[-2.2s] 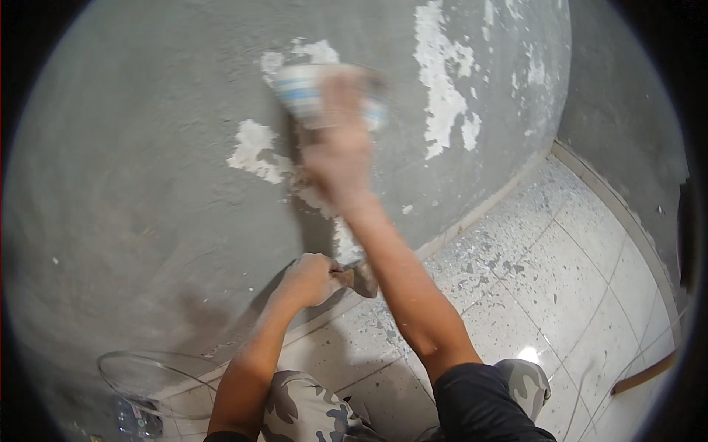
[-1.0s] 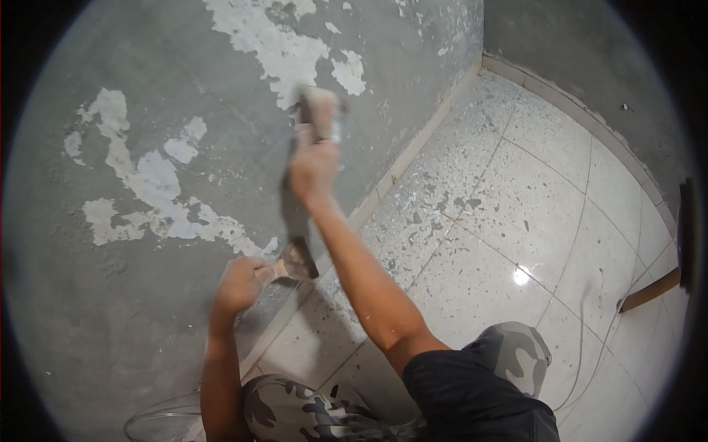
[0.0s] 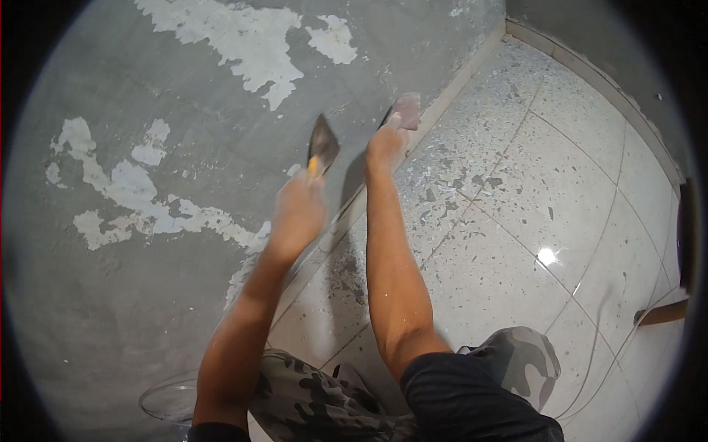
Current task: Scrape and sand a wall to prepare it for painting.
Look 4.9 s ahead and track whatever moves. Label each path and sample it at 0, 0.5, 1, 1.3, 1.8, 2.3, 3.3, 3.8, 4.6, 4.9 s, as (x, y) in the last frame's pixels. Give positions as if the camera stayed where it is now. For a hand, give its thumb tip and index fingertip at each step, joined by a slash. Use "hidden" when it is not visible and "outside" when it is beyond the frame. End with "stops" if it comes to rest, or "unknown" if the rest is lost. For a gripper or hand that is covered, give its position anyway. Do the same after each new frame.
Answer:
folded sandpaper with blue and white backing: (406, 112) (398, 125) (180, 27) (93, 38) hidden hidden hidden hidden hidden hidden
metal scraper with yellow handle: (321, 151) (201, 172) (16, 196) hidden hidden hidden hidden hidden hidden hidden
left hand: (319, 173)/(316, 178) (198, 210)/(206, 204) unknown
right hand: (399, 113)/(386, 130) (388, 124)/(381, 139) (186, 56)/(176, 14) (108, 45)/(116, 5) unknown

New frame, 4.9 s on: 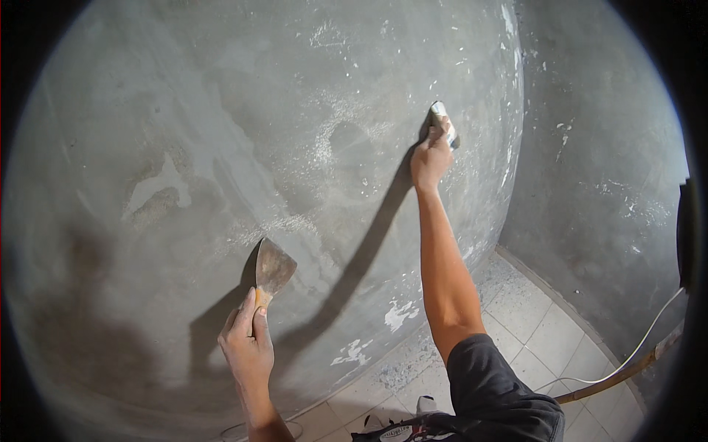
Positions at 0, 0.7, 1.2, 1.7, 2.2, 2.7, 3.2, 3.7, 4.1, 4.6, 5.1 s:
folded sandpaper with blue and white backing: (444, 125) (382, 45) (473, 97) (414, 57) (215, 153) (169, 150) (255, 12) outside outside (133, 66) (121, 141)
metal scraper with yellow handle: (271, 274) (256, 266) (274, 257) (250, 266) (241, 284) (203, 292) (78, 124) (68, 98) (50, 214) hidden (80, 251)
left hand: (256, 313)/(248, 292) (245, 311)/(233, 288) (260, 303)/(249, 279) (244, 312)/(231, 294) (243, 325)/(227, 308) (210, 330)/(194, 314) (77, 154)/(91, 149) (63, 142)/(81, 133) (49, 265)/(48, 252) unknown
right hand: (431, 128)/(432, 114) (361, 58)/(364, 31) (469, 105)/(470, 89) (404, 86)/(398, 57) (243, 177)/(199, 168) (202, 172)/(154, 173) (241, 37)/(245, 16) (247, 2)/outside (255, 7)/outside (142, 89)/(109, 82) (150, 147)/(111, 139)

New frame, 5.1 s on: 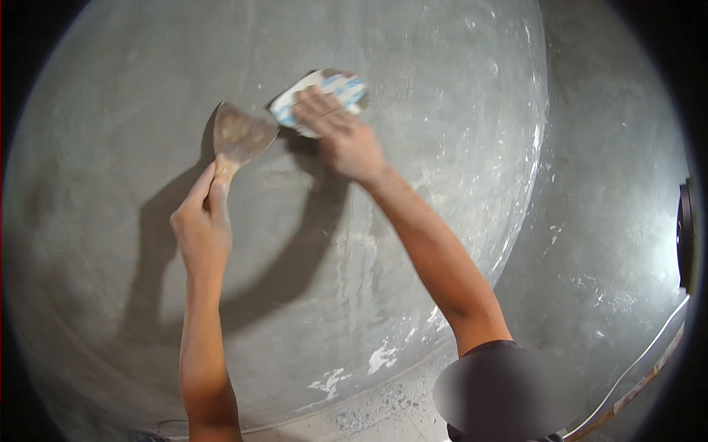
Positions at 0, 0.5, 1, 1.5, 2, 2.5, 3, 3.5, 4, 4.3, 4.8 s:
folded sandpaper with blue and white backing: (319, 101) (289, 153) (301, 162) (319, 328) (377, 353) (359, 354) (265, 365) (136, 246) (195, 169) (191, 168) (201, 152)
metal scraper with yellow handle: (238, 140) (200, 204) (204, 213) (296, 294) (389, 339) (386, 352) (359, 288) (358, 252) (408, 189) (430, 128) (440, 91)
left hand: (219, 176)/(214, 165) (183, 240)/(181, 231) (191, 247)/(188, 234) (279, 319)/(284, 319) (367, 357)/(365, 358) (373, 366)/(368, 362) (262, 358)/(260, 347) (150, 239)/(115, 225) (195, 197)/(208, 172) (195, 200)/(204, 169) (205, 184)/(219, 152)
right hand: (333, 120)/(315, 94) (297, 181)/(267, 158) (316, 182)/(304, 153) (330, 332)/(324, 319) (387, 337)/(386, 331) (374, 352)/(389, 335) (357, 307)/(365, 284) (350, 272)/(362, 249) (402, 205)/(413, 182) (425, 143)/(436, 117) (436, 112)/(443, 92)

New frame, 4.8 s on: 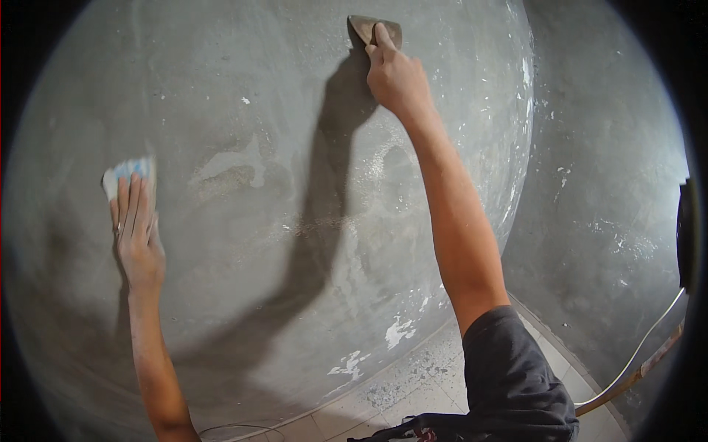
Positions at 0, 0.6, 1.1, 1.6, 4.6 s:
folded sandpaper with blue and white backing: (131, 186) (237, 16) outside (262, 152) hidden
metal scraper with yellow handle: (375, 36) (363, 17) outside (343, 146) hidden
left hand: (146, 215)/(145, 180) (266, 36)/(263, 1) outside (279, 179)/(275, 144) (172, 227)/(157, 196)
right hand: (375, 61)/(379, 37) (362, 29)/(362, 5) outside (349, 170)/(340, 129) (194, 219)/(183, 193)

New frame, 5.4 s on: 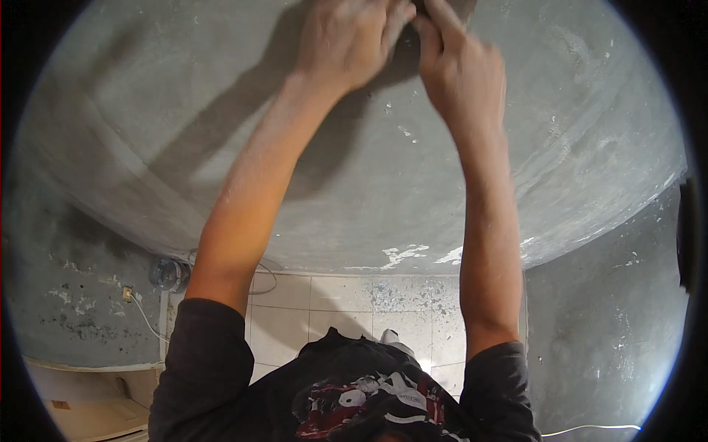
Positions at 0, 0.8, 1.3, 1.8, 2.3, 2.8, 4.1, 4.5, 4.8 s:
folded sandpaper with blue and white backing: hidden (381, 172) (359, 109) (371, 149) (424, 170) (446, 49) (446, 4) (408, 95) outside
metal scraper with yellow handle: (448, 13) (415, 181) (406, 117) (415, 146) (454, 176) (492, 54) (494, 27) (446, 107) (445, 120)
left hand: (416, 17)/outside (391, 199)/(400, 176) (375, 145)/(385, 124) (391, 175)/(377, 153) (435, 201)/(441, 176) (451, 76)/(462, 44) (451, 52)/(463, 15) (409, 126)/(422, 90) unknown
right hand: (430, 36)/(423, 16) (402, 199)/(405, 169) (392, 149)/(391, 105) (406, 190)/(411, 147) (432, 200)/(450, 166) (457, 81)/(458, 69) (461, 63)/(464, 32) (421, 128)/(432, 91) unknown

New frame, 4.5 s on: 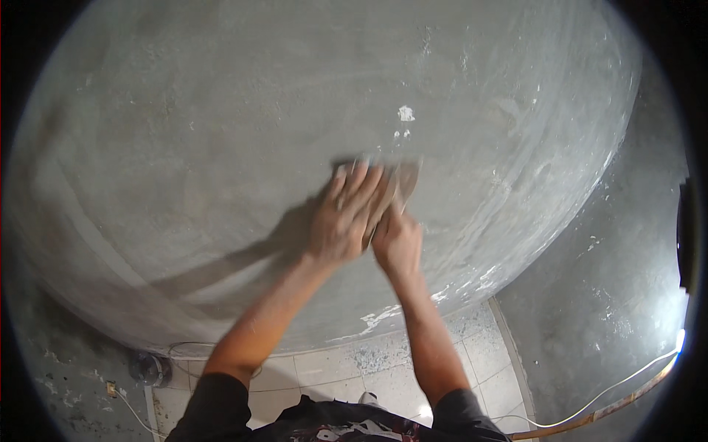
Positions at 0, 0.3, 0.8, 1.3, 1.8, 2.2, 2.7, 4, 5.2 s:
folded sandpaper with blue and white backing: (371, 182) (410, 7) (376, 206) outside (397, 38) (386, 48) (378, 90) (486, 71) (540, 54)
metal scraper with yellow handle: (402, 185) (401, 195) (401, 211) (472, 25) (443, 51) (433, 59) (421, 92) (507, 94) (553, 60)
left hand: (375, 209)/(381, 176) outside (379, 230)/(393, 200) (455, 31)/(455, 6) (415, 81)/(418, 47) (403, 90)/(410, 52) (397, 110)/(398, 75) (501, 99)/(504, 73) (550, 63)/(545, 41)
right hand: (382, 206)/(388, 173) outside (384, 229)/(394, 202) (452, 48)/(447, 28) (426, 86)/(431, 41) (420, 91)/(421, 51) (408, 114)/(408, 77) (495, 107)/(504, 75) (539, 64)/(539, 48)

